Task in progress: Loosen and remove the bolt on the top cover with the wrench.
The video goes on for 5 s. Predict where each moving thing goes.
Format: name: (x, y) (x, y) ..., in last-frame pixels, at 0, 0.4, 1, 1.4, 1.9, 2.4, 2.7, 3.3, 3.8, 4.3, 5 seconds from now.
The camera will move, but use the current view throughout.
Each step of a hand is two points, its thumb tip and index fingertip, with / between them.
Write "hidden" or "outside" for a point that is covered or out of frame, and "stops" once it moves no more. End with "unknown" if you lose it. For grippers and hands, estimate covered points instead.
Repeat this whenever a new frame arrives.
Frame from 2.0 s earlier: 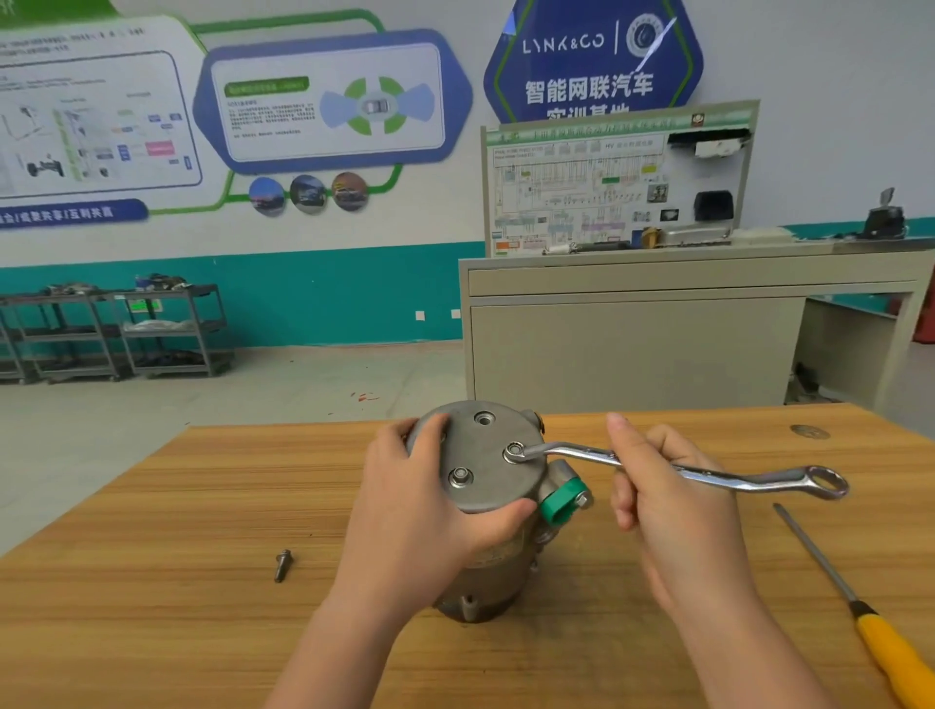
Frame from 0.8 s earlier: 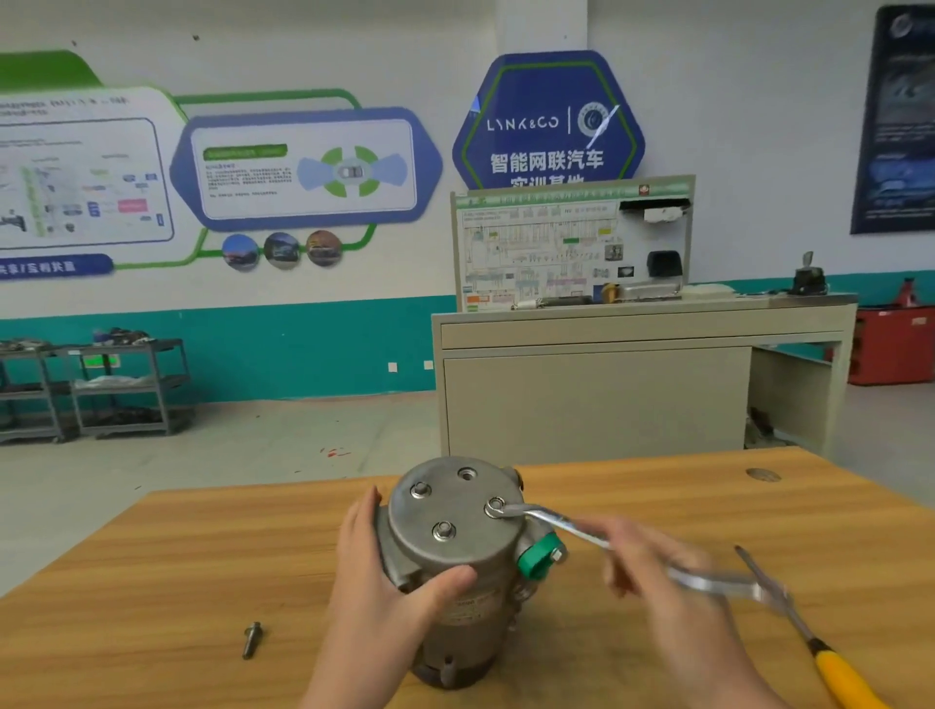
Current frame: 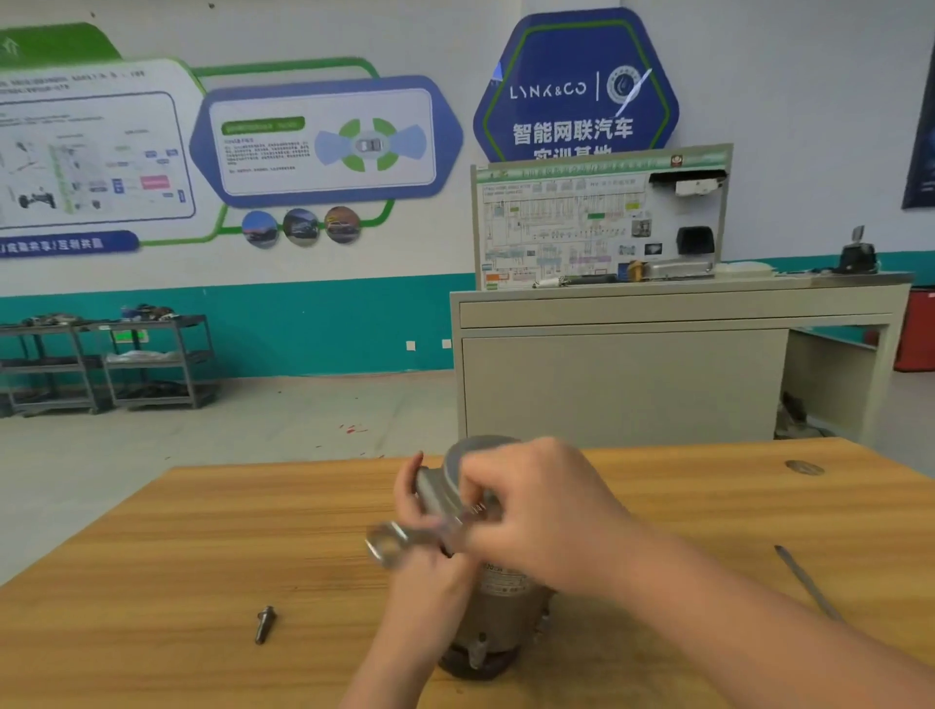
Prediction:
silver offset ring wrench: (446, 532) (641, 467) (426, 560) (653, 484) (440, 435) (675, 617) (550, 428) (580, 667) (497, 421) (579, 638) (441, 430)
gray metal compressor with green cap: (489, 570) (493, 567) (481, 575) (488, 578) (486, 574) (469, 577) (469, 574) (464, 574) (486, 569) (472, 572) (486, 567)
short steel flange bolt: (537, 496) (535, 498) (532, 502) (531, 504) (530, 501) (510, 523) (514, 504) (497, 520) (533, 504) (520, 512) (535, 502)
left hand: (509, 518)/(450, 439) (481, 551)/(420, 470) (486, 533)/(455, 494) (471, 557)/(437, 488) (477, 551)/(441, 482) (437, 547)/(417, 492) (439, 562)/(423, 486) (438, 550)/(419, 491) (466, 542)/(438, 477) (447, 555)/(430, 506) (471, 525)/(447, 474)
right hand: (427, 517)/(478, 519) (648, 444)/(622, 487) (398, 570)/(442, 560) (648, 457)/(625, 503) (386, 413)/(420, 440) (637, 575)/(590, 573) (540, 400)/(548, 431) (516, 697)/(526, 698) (481, 411)/(478, 428) (506, 610)/(523, 645) (406, 408)/(437, 440)

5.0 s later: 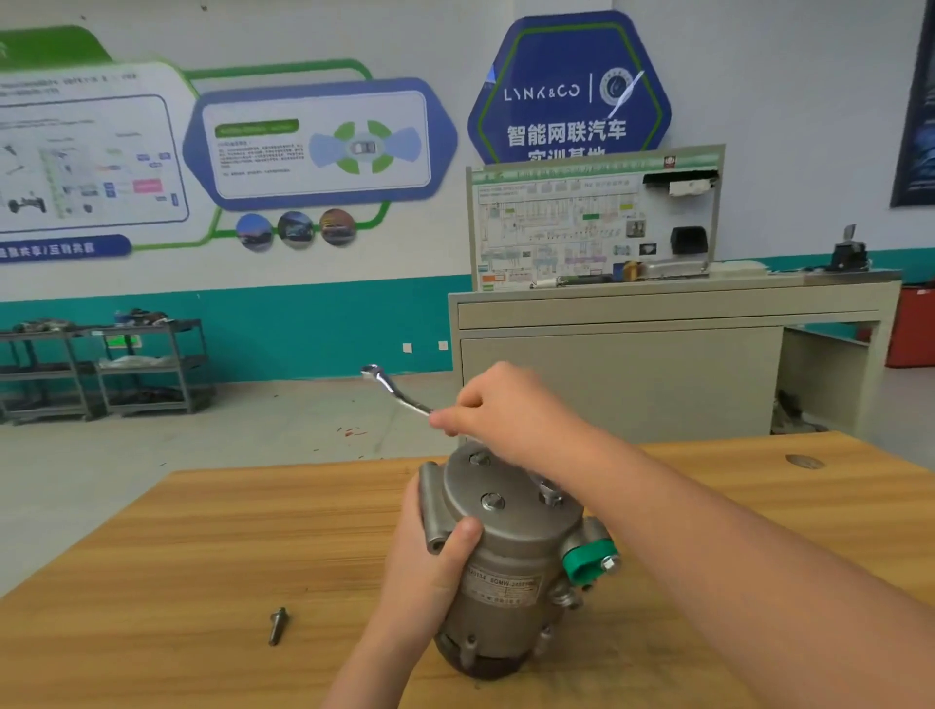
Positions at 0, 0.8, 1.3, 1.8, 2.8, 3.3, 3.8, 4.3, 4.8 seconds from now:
silver offset ring wrench: (456, 425) (539, 417) (671, 619) (512, 414) (732, 536) (679, 573) (655, 580) (669, 571) (710, 581)
short steel flange bolt: (551, 496) (551, 491) (546, 502) (550, 490) (562, 482) (382, 569) (264, 625) (287, 638) (334, 664)
left hand: (490, 518)/(460, 470) (492, 527)/(464, 467) (478, 532)/(452, 480) (498, 526)/(464, 471) (586, 483)/(586, 448) (536, 431)/(544, 425) (254, 602)/(259, 605) (451, 515)/(440, 451) (541, 559)/(505, 475)
right hand: (421, 404)/(452, 435) (522, 389)/(533, 420) (603, 580)/(572, 589) (481, 397)/(499, 423) (640, 500)/(653, 516) (630, 504)/(635, 507) (625, 512)/(620, 512) (601, 495)/(620, 506) (633, 488)/(634, 539)

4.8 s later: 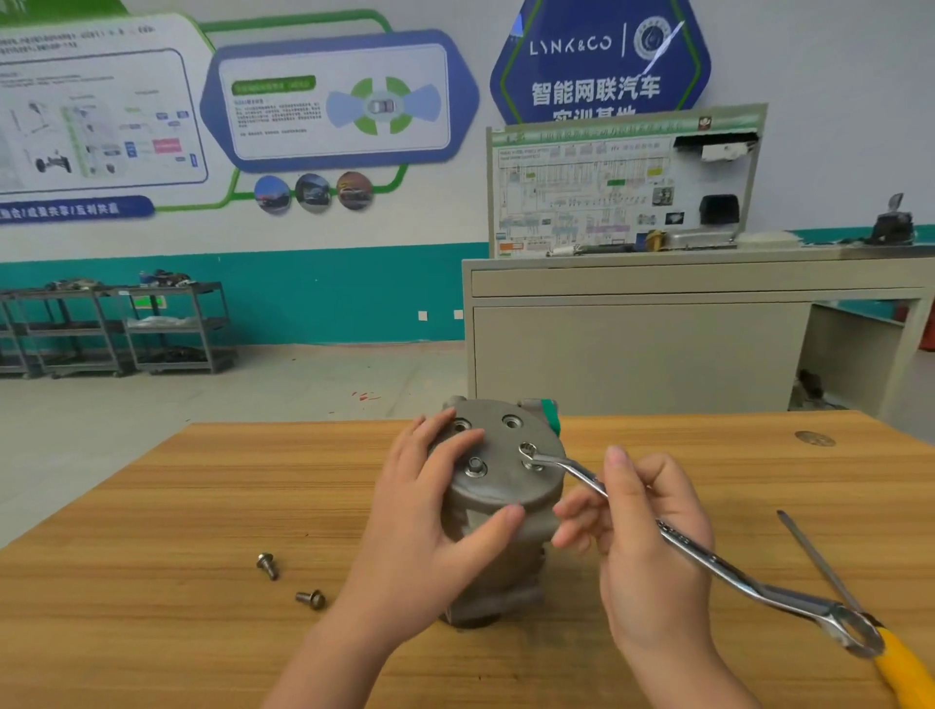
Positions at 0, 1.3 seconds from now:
left hand: (516, 514)/(489, 434) (482, 467)/(430, 402)
right hand: (611, 448)/(608, 498) (616, 440)/(565, 504)

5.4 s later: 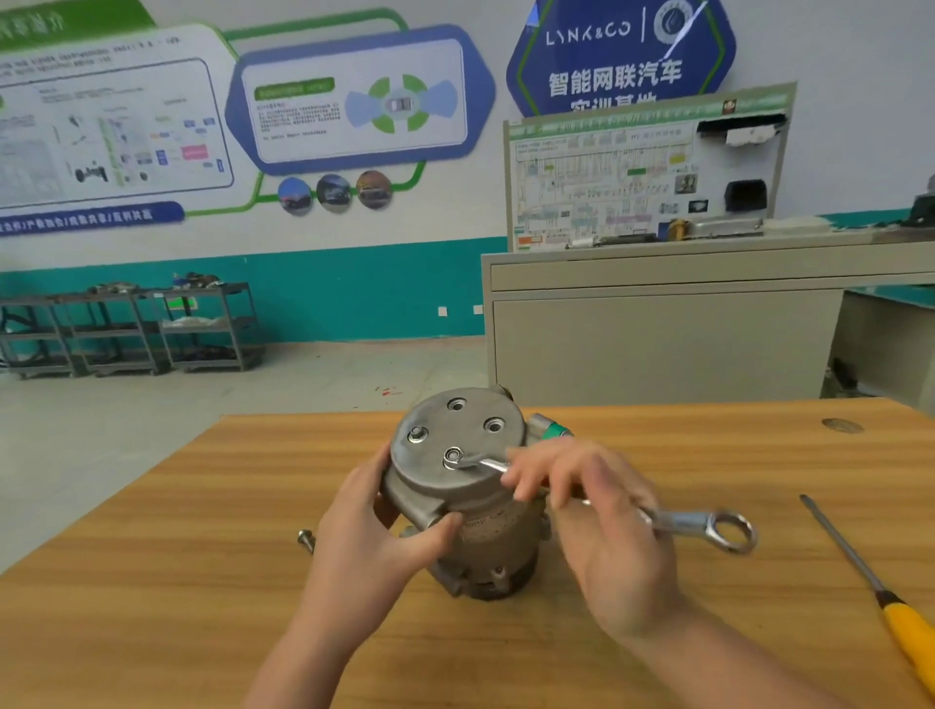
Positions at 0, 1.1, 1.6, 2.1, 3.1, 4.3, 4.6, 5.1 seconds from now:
silver offset ring wrench: (602, 501) (579, 550) (603, 381) (472, 491) (436, 501) (637, 549) (620, 385) (419, 499)
gray metal compressor with green cap: (470, 497) (504, 494) (513, 497) (496, 484) (491, 483) (503, 498) (509, 496) (495, 494)
short steel flange bolt: (454, 458) (549, 436) (557, 438) hidden hidden (538, 436) (554, 437) (553, 439)
left hand: (464, 531)/(421, 441) (471, 414)/(467, 382) (475, 423)/(485, 389) (459, 427)/(469, 392) (401, 392)/(458, 391) (436, 419)/(478, 392) (447, 421)/(484, 387) (460, 424)/(473, 404)
right hand: (580, 414)/(554, 464) (501, 474)/(547, 486) (578, 364)/(599, 386) (436, 498)/(485, 480) (413, 503)/(447, 490) (570, 507)/(566, 538) (606, 360)/(616, 392) (405, 504)/(412, 486)

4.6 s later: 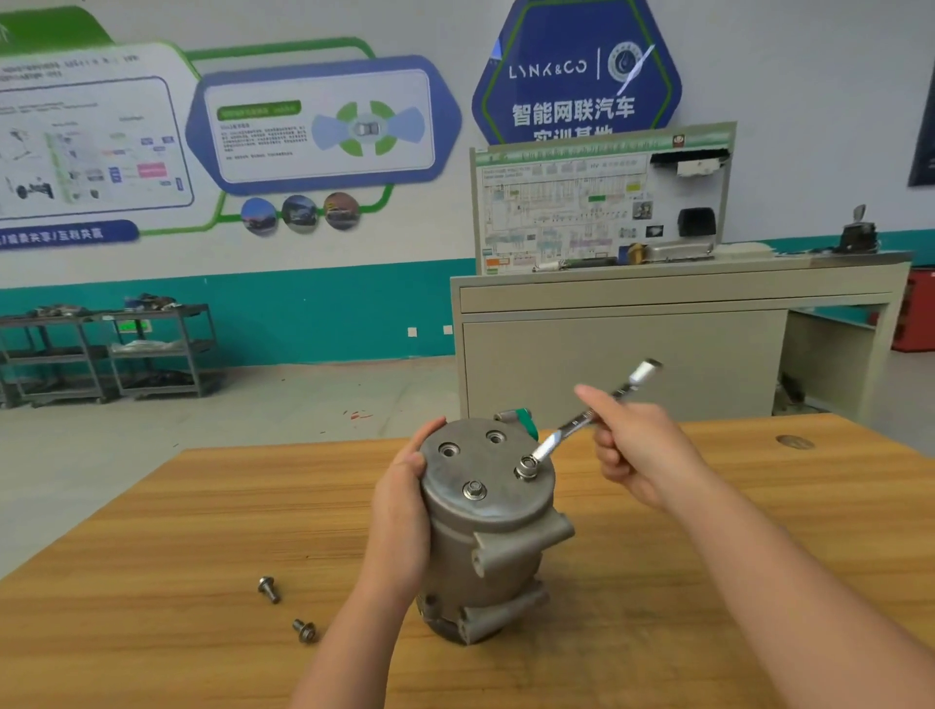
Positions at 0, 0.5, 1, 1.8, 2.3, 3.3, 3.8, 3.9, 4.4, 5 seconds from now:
silver offset ring wrench: (590, 414) (391, 548) (610, 426) (663, 573) (498, 393) (488, 397) (623, 575) (676, 517) (427, 416) (612, 589)
short steel flange bolt: (527, 468) (525, 469) (522, 470) (533, 499) (525, 466) (522, 474) stops
left hand: (419, 456)/(456, 420) (432, 459)/(445, 438) (410, 450)/(455, 420) (415, 451)/(458, 421) (420, 449)/(457, 420) (413, 450)/(459, 427) (405, 454)/(449, 424) (408, 456)/(450, 424) (409, 455)/(457, 455) (520, 486)/(536, 444)
right hand: (576, 389)/(586, 420) (376, 555)/(383, 533) (614, 393)/(612, 438) (577, 523)/(595, 561) (465, 375)/(491, 396) (466, 388)/(473, 407) (555, 531)/(540, 546) (611, 467)/(582, 504) (428, 421)/(444, 426) (541, 531)/(531, 546)

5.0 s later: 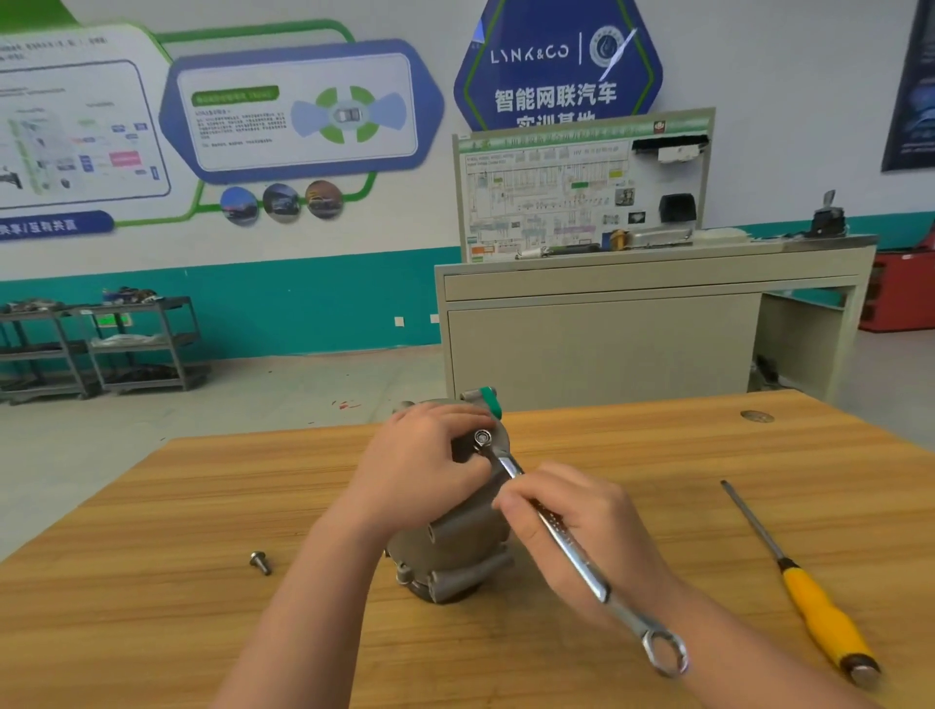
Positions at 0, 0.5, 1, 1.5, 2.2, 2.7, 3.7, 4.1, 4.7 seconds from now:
silver offset ring wrench: (562, 537) (612, 493) (556, 529) (531, 538) (555, 516) (584, 476) (464, 385) (357, 468) (559, 389)
gray metal compressor with green cap: (450, 512) (445, 502) (445, 502) (445, 502) (445, 502) (454, 501) (465, 497) (469, 501) (477, 495)
short steel flange bolt: (481, 440) (433, 383) hidden hidden hidden (252, 589) stops
short steel flange bolt: (433, 461) (433, 461) (433, 461) (433, 461) (433, 461) (447, 465) (493, 457) (501, 452) (512, 446)
left hand: (487, 455)/(504, 419) (430, 371)/(438, 370) (274, 555)/(267, 581) (271, 555)/(247, 557) (288, 496)/(295, 488) (403, 405)/(432, 399) (418, 415)/(416, 392) (394, 443)/(411, 451) (424, 410)/(439, 397)
right hand: (501, 490)/(494, 504) (547, 449)/(557, 455) (490, 479)/(498, 492) (461, 490)/(469, 504) (484, 485)/(489, 500) (574, 414)/(530, 455) (442, 357)/(436, 364) (324, 456)/(361, 462) (548, 375)/(562, 394)

